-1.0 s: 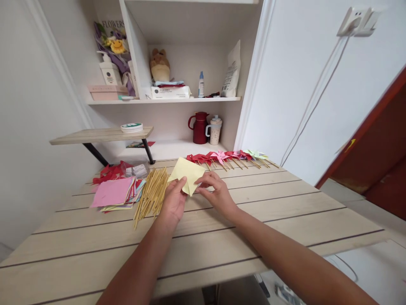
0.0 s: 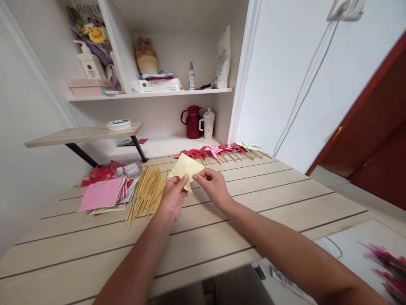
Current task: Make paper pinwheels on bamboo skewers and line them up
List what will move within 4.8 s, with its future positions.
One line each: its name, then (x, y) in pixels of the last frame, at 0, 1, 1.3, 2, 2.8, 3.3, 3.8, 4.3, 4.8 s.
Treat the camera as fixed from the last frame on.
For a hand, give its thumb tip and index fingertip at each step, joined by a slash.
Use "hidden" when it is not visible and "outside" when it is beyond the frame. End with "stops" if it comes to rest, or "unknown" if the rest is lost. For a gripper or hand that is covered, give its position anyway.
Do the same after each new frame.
yellow paper pinwheel: (187, 170) (183, 171) (191, 174) (197, 177) (198, 172) (197, 168) (196, 170) (196, 170) (183, 171)
left hand: (191, 176)/(188, 175) (188, 176)/(186, 176) (193, 179)/(188, 183) (197, 184)/(193, 187) (187, 173)/(185, 171) (196, 178)/(193, 172) (199, 178)/(198, 171) (196, 177)/(195, 173) (183, 173)/(182, 171)
right hand: (194, 176)/(198, 183) (194, 175)/(198, 175) (203, 168)/(205, 154) (201, 184)/(200, 178) (198, 174)/(200, 174) (198, 170)/(199, 169) (196, 173)/(198, 173) (196, 173)/(198, 172) (202, 168)/(202, 166)

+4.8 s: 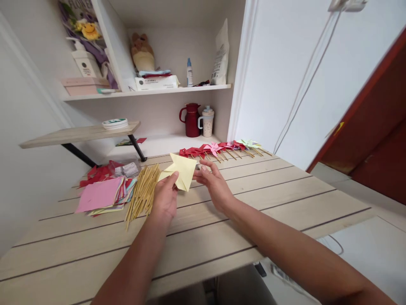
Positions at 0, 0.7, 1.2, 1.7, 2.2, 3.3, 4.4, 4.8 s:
yellow paper pinwheel: (181, 170) (177, 170) (185, 170) (187, 169) (188, 169) (198, 176) (201, 164) (195, 170)
left hand: (182, 172)/(180, 170) (176, 171)/(176, 168) (185, 174)/(186, 173) (189, 175)/(189, 172) (191, 176)/(189, 173) (195, 180)/(193, 180) (192, 173)/(184, 165) (198, 176)/(194, 169)
right hand: (200, 167)/(201, 165) (189, 184)/(186, 178) (191, 180)/(191, 182) (195, 176)/(197, 179) (195, 176)/(198, 180) (198, 182)/(198, 177) (202, 165)/(202, 166) (196, 171)/(195, 170)

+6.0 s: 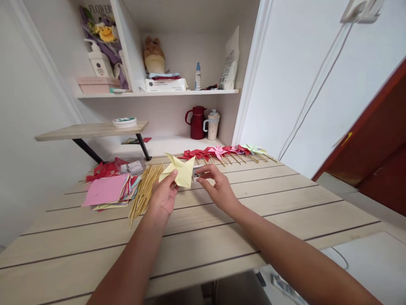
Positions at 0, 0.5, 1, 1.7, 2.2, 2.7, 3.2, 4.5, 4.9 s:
yellow paper pinwheel: (181, 170) (184, 172) (185, 173) (190, 173) (194, 172) (195, 173) (195, 173) (193, 174) (198, 175)
left hand: (178, 171)/(175, 168) (183, 172)/(180, 169) (184, 173)/(182, 169) (190, 174)/(188, 170) (196, 176)/(192, 171) (196, 177)/(192, 171) (197, 176)/(192, 172) (194, 175)/(191, 173) (198, 178)/(195, 174)
right hand: (199, 179)/(199, 174) (197, 183)/(192, 178) (200, 180)/(193, 175) (196, 181)/(194, 181) (199, 176)/(201, 182) (199, 177)/(204, 183) (199, 177)/(202, 183) (201, 172)/(206, 162) (200, 182)/(202, 176)

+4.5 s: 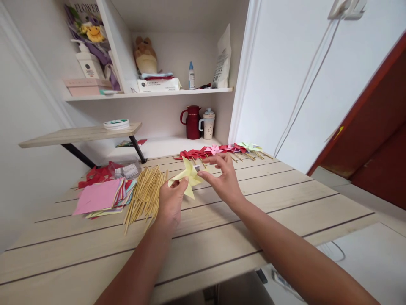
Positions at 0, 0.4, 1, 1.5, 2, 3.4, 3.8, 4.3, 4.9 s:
left hand: (190, 177)/(187, 174) (194, 179)/(191, 176) (192, 174)/(192, 172) (196, 177)/(196, 177) stops
right hand: (197, 173)/(202, 162) (196, 183)/(198, 178) (199, 175)/(206, 179) (198, 176)/(205, 179) (195, 178)/(205, 182) (196, 179)/(202, 182) (194, 180)/(201, 183) (196, 174)/(199, 179) (193, 178)/(201, 183)

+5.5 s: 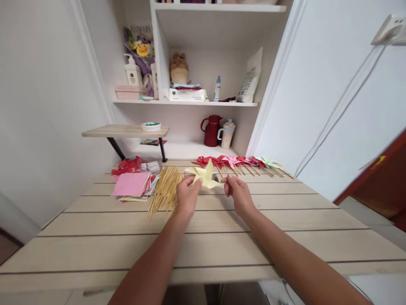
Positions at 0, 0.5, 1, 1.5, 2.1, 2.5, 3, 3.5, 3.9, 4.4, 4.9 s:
yellow paper pinwheel: (205, 176) (184, 169) (187, 172) (186, 172) (186, 172) (193, 174) (197, 177) (203, 180) (199, 176) stops
small metal pin: hidden hidden hidden hidden hidden (216, 193) (216, 189) (221, 182) (217, 194) stops
left hand: (203, 179)/(204, 178) (183, 171)/(184, 175) (188, 174)/(187, 176) (186, 175)/(185, 179) (186, 174)/(185, 179) (194, 178)/(192, 180) (197, 180)/(195, 181) (202, 182)/(200, 181) (198, 180)/(196, 178) stops
right hand: (228, 173)/(222, 182) (201, 201)/(202, 208) (218, 175)/(216, 175) (211, 179)/(212, 180) (216, 176)/(216, 178) (215, 192)/(215, 196) (220, 191)/(217, 189) (222, 182)/(219, 183) (221, 193)/(217, 190) (219, 196)/(216, 192) (218, 197)/(215, 193)

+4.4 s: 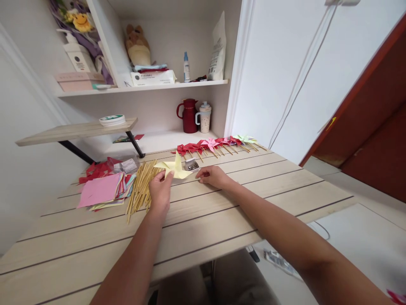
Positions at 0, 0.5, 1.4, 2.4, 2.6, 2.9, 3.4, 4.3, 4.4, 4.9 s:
yellow paper pinwheel: (175, 169) (175, 168) (175, 169) (179, 165) (181, 165) (184, 165) (185, 165) (186, 165) stops
left hand: (175, 172)/(174, 171) (174, 171)/(173, 171) (173, 172)/(173, 173) (179, 171)/(179, 170) (180, 170)/(180, 170) (183, 171)/(183, 171) stops
right hand: (200, 182)/(197, 180) (200, 183)/(197, 180) (200, 183)/(199, 183) (187, 175)/(188, 174) (186, 175)/(188, 175) (188, 172)/(189, 174) (189, 172)/(190, 174) (189, 170)/(191, 171) (189, 170)/(192, 171) (189, 170)/(194, 150)

